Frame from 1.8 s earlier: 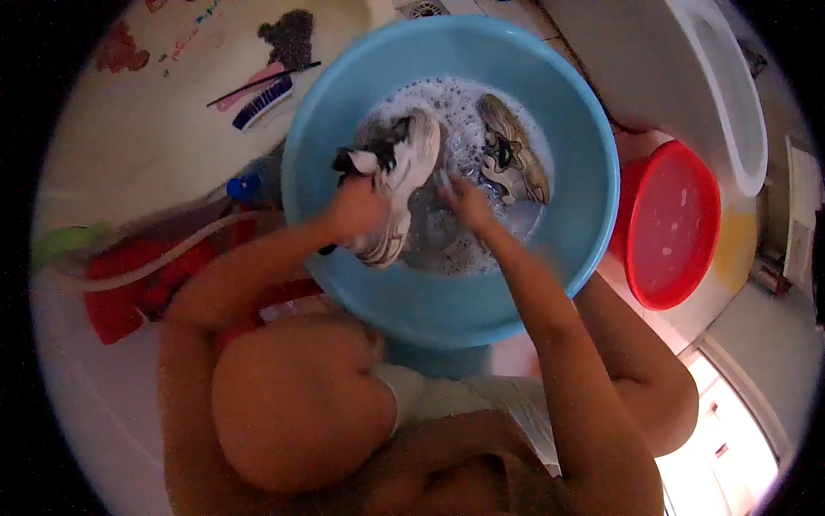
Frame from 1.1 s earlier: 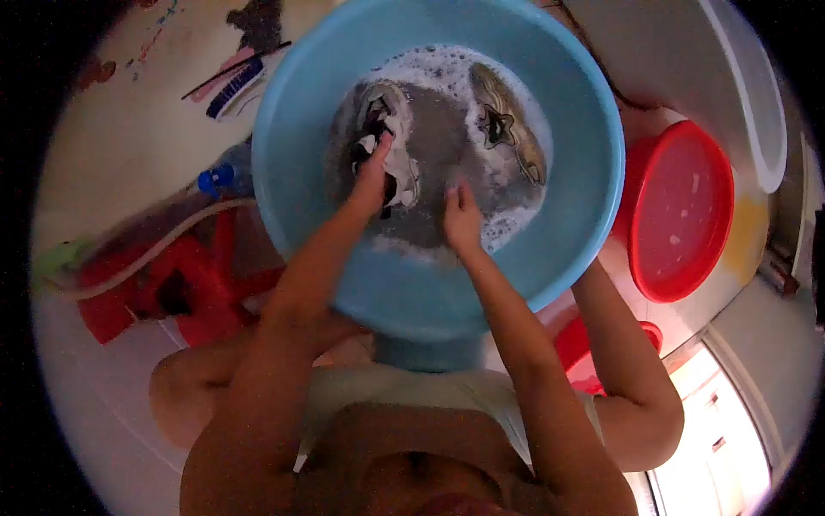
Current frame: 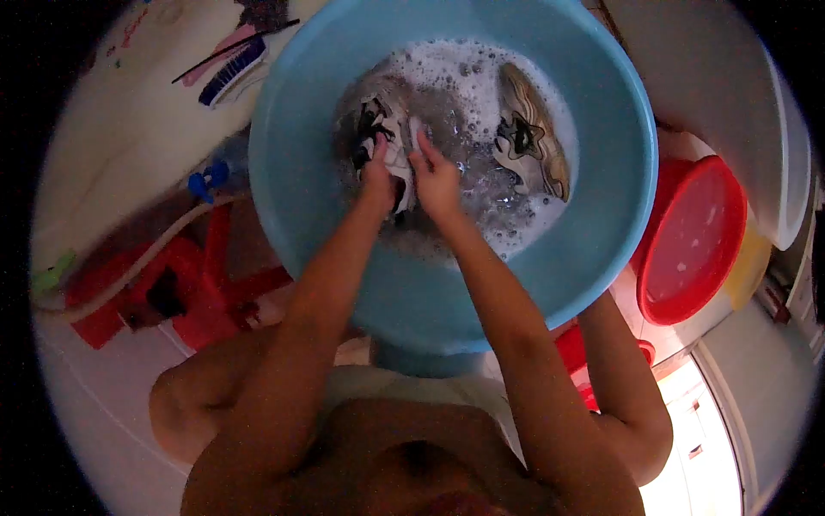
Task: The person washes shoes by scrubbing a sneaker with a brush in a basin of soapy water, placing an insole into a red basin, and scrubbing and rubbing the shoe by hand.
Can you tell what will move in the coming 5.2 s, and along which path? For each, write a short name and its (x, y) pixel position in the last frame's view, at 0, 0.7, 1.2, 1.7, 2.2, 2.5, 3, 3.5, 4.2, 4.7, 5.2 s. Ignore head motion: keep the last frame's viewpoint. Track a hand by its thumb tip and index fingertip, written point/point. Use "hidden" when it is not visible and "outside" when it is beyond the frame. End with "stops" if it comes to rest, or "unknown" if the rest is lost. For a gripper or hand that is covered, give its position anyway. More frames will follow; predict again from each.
white sneaker with black laces: (385, 152) (394, 144) (398, 145) (399, 147) (395, 153) (405, 163) (411, 166) (407, 172) (388, 269) (384, 283) (363, 292)
white scrub brush with handle: (418, 139) (417, 119) (429, 182) (433, 140) (425, 89) (460, 159) (474, 141) (500, 172) (524, 241) (508, 225) (508, 280)
left hand: (380, 133)/(392, 133) (392, 131)/(399, 137) (396, 132)/(401, 145) (401, 140)/(396, 143) (401, 144)/(392, 144) (421, 173)/(410, 161) (396, 174)/(404, 160) (456, 149)/(479, 140) (435, 254)/(455, 231) (431, 267)/(451, 240) (416, 278)/(435, 247)
right hand: (415, 156)/(421, 138) (413, 136)/(422, 115) (427, 192)/(433, 172) (428, 151)/(440, 131) (421, 112)/(429, 93) (453, 171)/(467, 160) (455, 141)/(466, 142) (508, 185)/(494, 196) (535, 244)/(523, 245) (526, 232)/(519, 232) (531, 278)/(519, 273)

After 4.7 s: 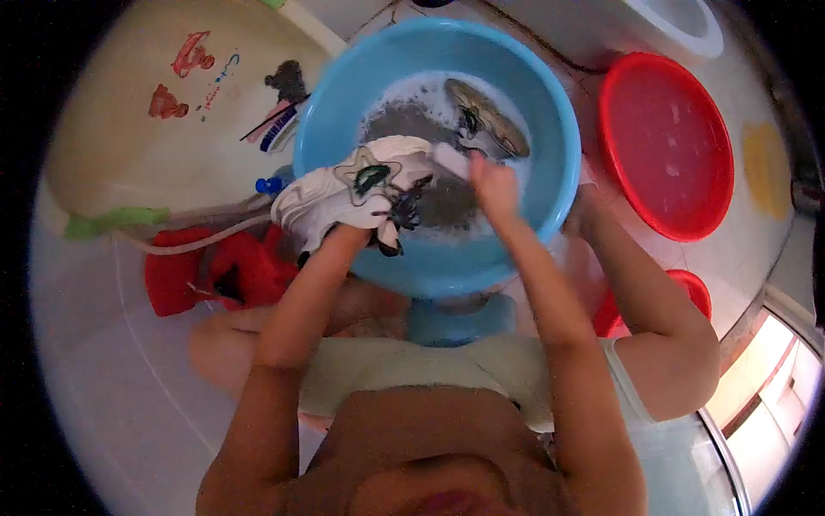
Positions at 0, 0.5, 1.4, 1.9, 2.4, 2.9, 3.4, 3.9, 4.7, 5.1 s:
white scrub brush with handle: (459, 164) (434, 168) (422, 169) (404, 173) (411, 177) (419, 149) (417, 151) (416, 149) (424, 139) (400, 169)
left hand: (381, 174)/(395, 160) (371, 181)/(385, 164) (369, 174)/(380, 154) (374, 169)/(382, 145) unknown
right hand: (471, 161)/(478, 173) (441, 154)/(450, 169) (442, 159)/(452, 177) (424, 161)/(437, 179) (429, 165)/(439, 185) (430, 150)/(441, 169) (431, 144)/(442, 164) (429, 144)/(440, 164) (440, 131)/(451, 155) (422, 150)/(434, 169)

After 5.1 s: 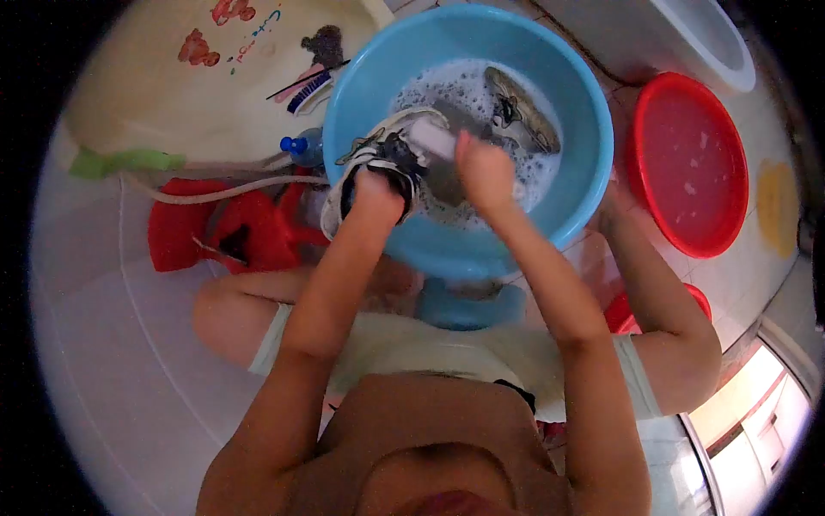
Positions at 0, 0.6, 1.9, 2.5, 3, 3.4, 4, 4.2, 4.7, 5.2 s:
white sneaker with black laces: (384, 157) (386, 152) (421, 126) (445, 166) (446, 155) (446, 161) (429, 140) (414, 133) (443, 157) (459, 152)
white scrub brush with handle: (441, 143) (438, 139) (420, 128) (464, 128) (451, 163) (428, 124) (427, 135) (407, 111) (434, 113) (549, 163)
left hand: (377, 135)/(401, 118) (380, 132)/(402, 119) (423, 144)/(434, 120) (433, 145)/(446, 148) (439, 159)/(443, 134) (440, 167)/(441, 134) (428, 154)/(427, 134) (421, 135)/(418, 111) (455, 184)/(461, 178) (451, 185)/(462, 174)
right hand: (467, 128)/(473, 148) (458, 135)/(464, 154) (433, 143)/(433, 120) (455, 161)/(462, 146) (464, 182)/(463, 154) (435, 140)/(440, 117) (430, 155)/(434, 130) (410, 128)/(416, 103) (441, 117)/(451, 101) (500, 108)/(512, 125)

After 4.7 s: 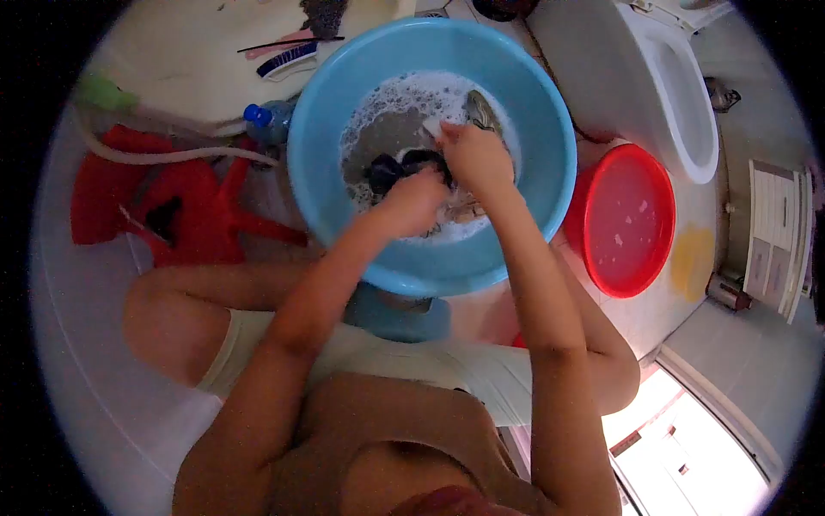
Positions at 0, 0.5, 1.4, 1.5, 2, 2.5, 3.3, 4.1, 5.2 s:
white sneaker with black laces: (423, 174) (440, 174) (390, 145) (390, 149) (404, 132) (398, 146) (419, 196) (415, 182) (424, 148)
white scrub brush with handle: (437, 134) (514, 204) (414, 170) (411, 171) (418, 182) (418, 167) (451, 128) (467, 177) (406, 160)
left hand: (429, 203)/(434, 198) (424, 202)/(436, 195) (382, 135)/(398, 154) (387, 146)/(398, 162) (398, 136)/(402, 140) (407, 145)/(413, 148) (422, 194)/(426, 179) (413, 161)/(425, 155) (373, 132)/(429, 139)
right hand: (446, 141)/(454, 128) (490, 147)/(488, 162) (416, 173)/(421, 150) (412, 186)/(418, 164) (427, 184)/(428, 164) (424, 164)/(431, 146) (453, 139)/(457, 123) (463, 193)/(474, 169) (415, 181)/(413, 149)

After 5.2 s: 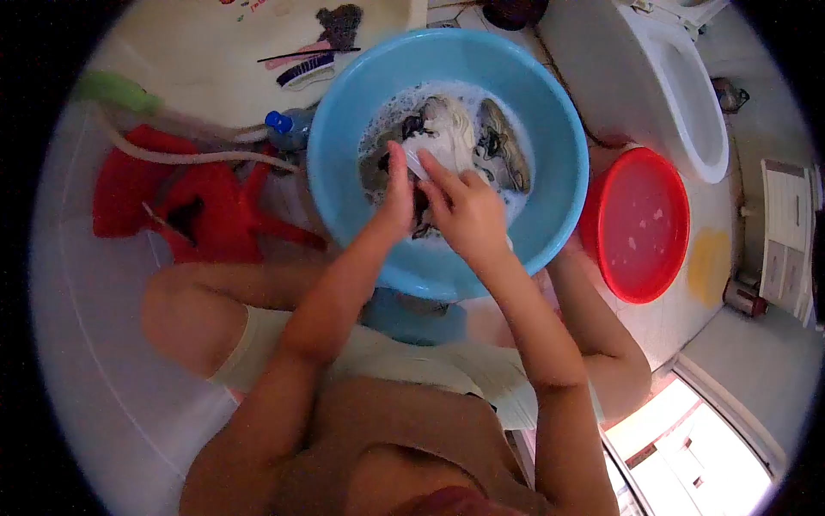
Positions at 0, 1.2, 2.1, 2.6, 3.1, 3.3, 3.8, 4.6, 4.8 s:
white sneaker with black laces: (438, 155) (430, 153) (428, 168) (441, 184) (471, 180) (469, 167) (472, 144) (443, 149) (446, 156)
white scrub brush with handle: (419, 168) (431, 161) (446, 149) (505, 142) (536, 192) (531, 175) (440, 160) (435, 171) (520, 138)
left hand: (387, 140)/(444, 146) (396, 144)/(430, 155) (435, 188)/(435, 176) (443, 201)/(443, 187) (422, 134)/(464, 145) (430, 151)/(443, 152) (443, 185)/(451, 155) (417, 202)/(420, 192) (416, 199)/(417, 194)
right hand: (429, 188)/(426, 156) (439, 183)/(446, 153) (447, 172)/(454, 150) (492, 143)/(512, 131) (510, 179)/(510, 185) (507, 170)/(512, 167) (454, 186)/(452, 151) (441, 194)/(441, 166) (497, 144)/(518, 130)

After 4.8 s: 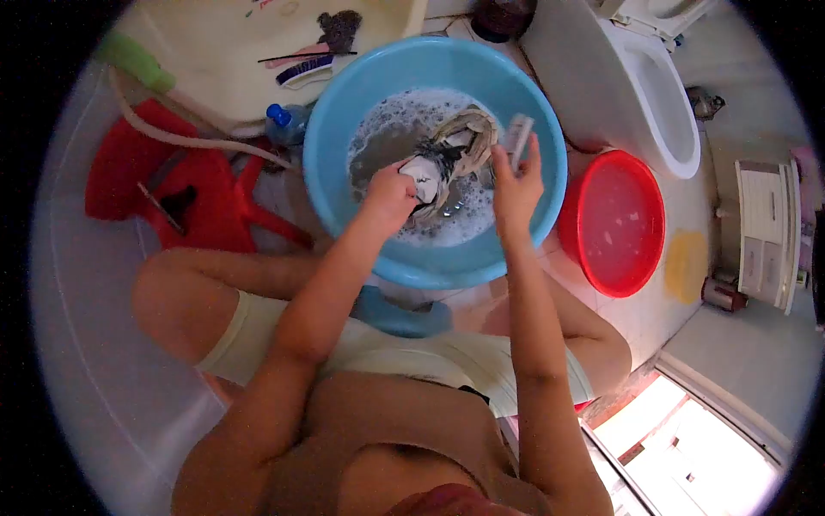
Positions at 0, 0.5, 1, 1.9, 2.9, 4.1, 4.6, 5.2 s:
white sneaker with black laces: (445, 160) (443, 175) (406, 182) (403, 177) (429, 162) (418, 173) (410, 165) (410, 168)
white scrub brush with handle: (516, 144) (510, 168) (460, 157) (467, 186) hidden (465, 200) (422, 198) (418, 182)
left hand: (415, 200)/(417, 196) (432, 200)/(435, 181) (419, 180)/(434, 176) (383, 149)/(406, 139) (376, 138)/(380, 140) (424, 150)/(419, 145) (378, 157)/(376, 169) (386, 158)/(413, 166)
right hand: (496, 149)/(513, 138) (483, 165)/(483, 168) (464, 177)/(468, 151) (457, 201)/(474, 193) (426, 146)/(458, 145) (446, 209)/(457, 207) (433, 208)/(435, 197) (416, 192)/(422, 193)

